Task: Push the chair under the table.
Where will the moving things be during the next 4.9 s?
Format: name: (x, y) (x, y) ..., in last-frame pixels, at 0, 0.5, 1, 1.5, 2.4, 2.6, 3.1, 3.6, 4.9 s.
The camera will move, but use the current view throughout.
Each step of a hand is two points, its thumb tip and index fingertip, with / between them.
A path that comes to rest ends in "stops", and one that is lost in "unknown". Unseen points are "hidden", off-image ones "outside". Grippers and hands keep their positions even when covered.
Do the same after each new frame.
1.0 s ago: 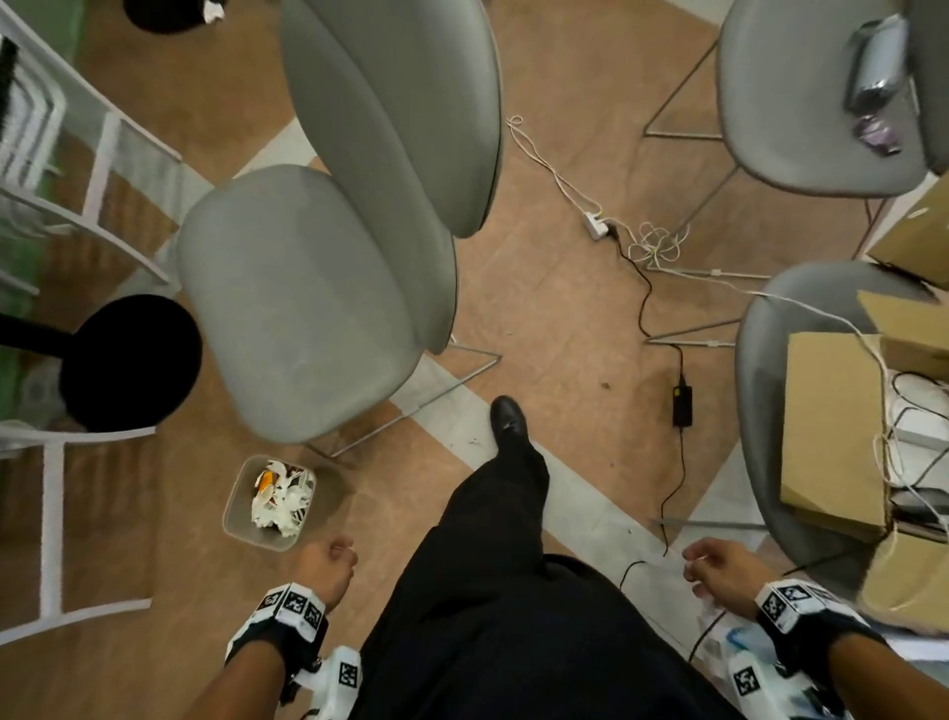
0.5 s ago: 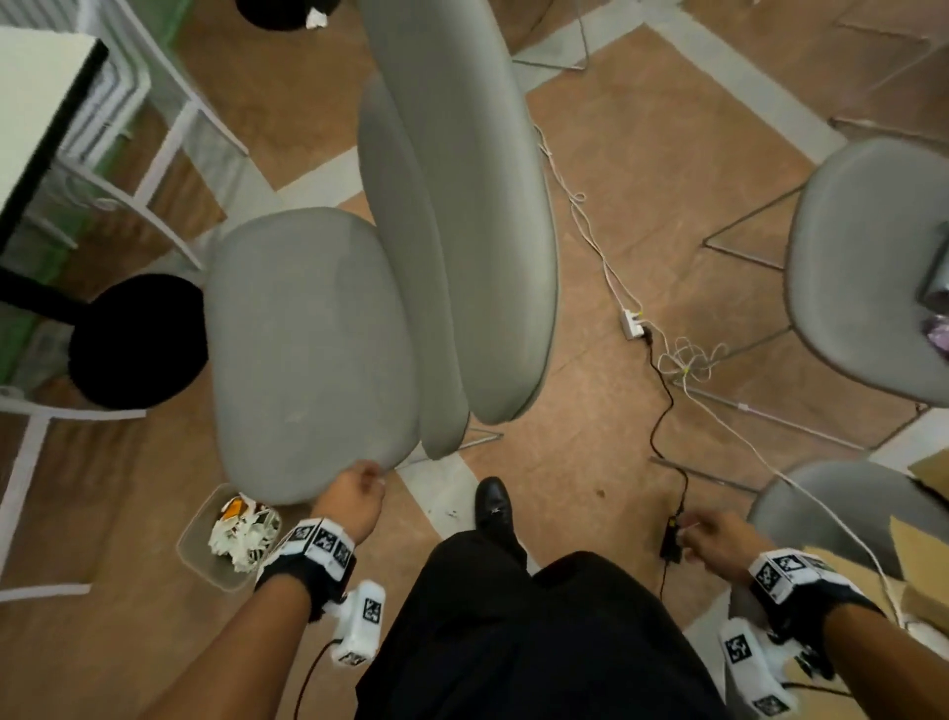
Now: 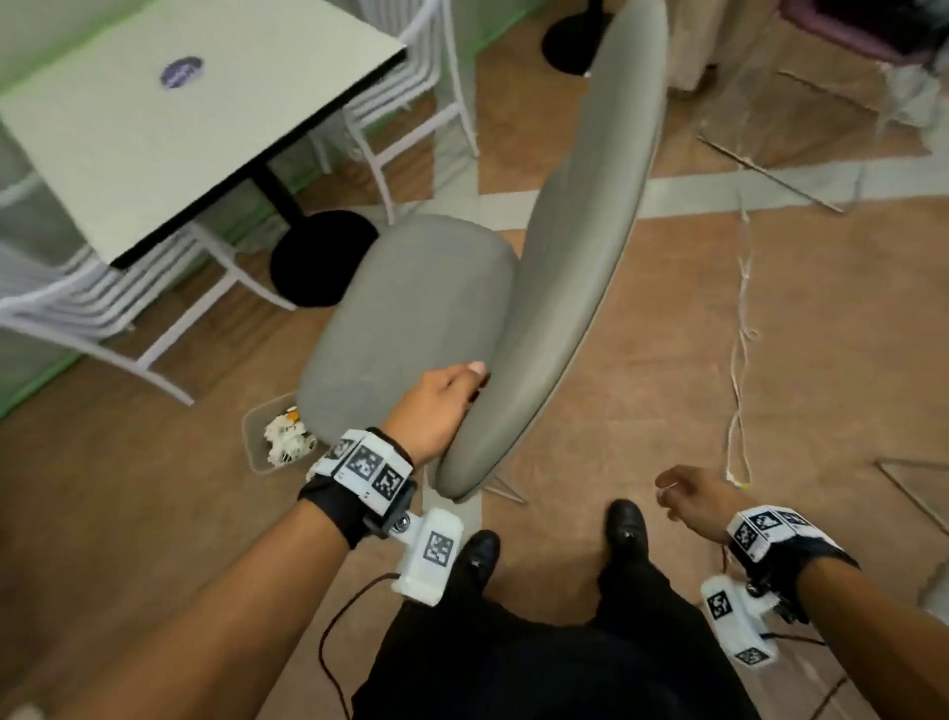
grey padded chair with metal legs: (497, 304) (478, 287) (475, 300) (466, 295) (444, 314) (440, 313) (407, 289) (359, 253) (311, 213)
left hand: (485, 362)/(496, 395) (570, 261)/(549, 355) (575, 246)/(556, 340) (520, 251)/(498, 335) (395, 317)/(393, 357) (376, 311)/(381, 350) (293, 255)/(297, 292) (195, 176)/(201, 213) (171, 131)/(153, 132)
right hand: (662, 501)/(655, 496) (654, 173)/(653, 181) (595, 135)/(608, 154) (582, 141)/(620, 162) (551, 160)/(590, 168) (539, 148)/(571, 162) (457, 112)/(501, 128) (354, 61)/(394, 83) (311, 44)/(308, 40)

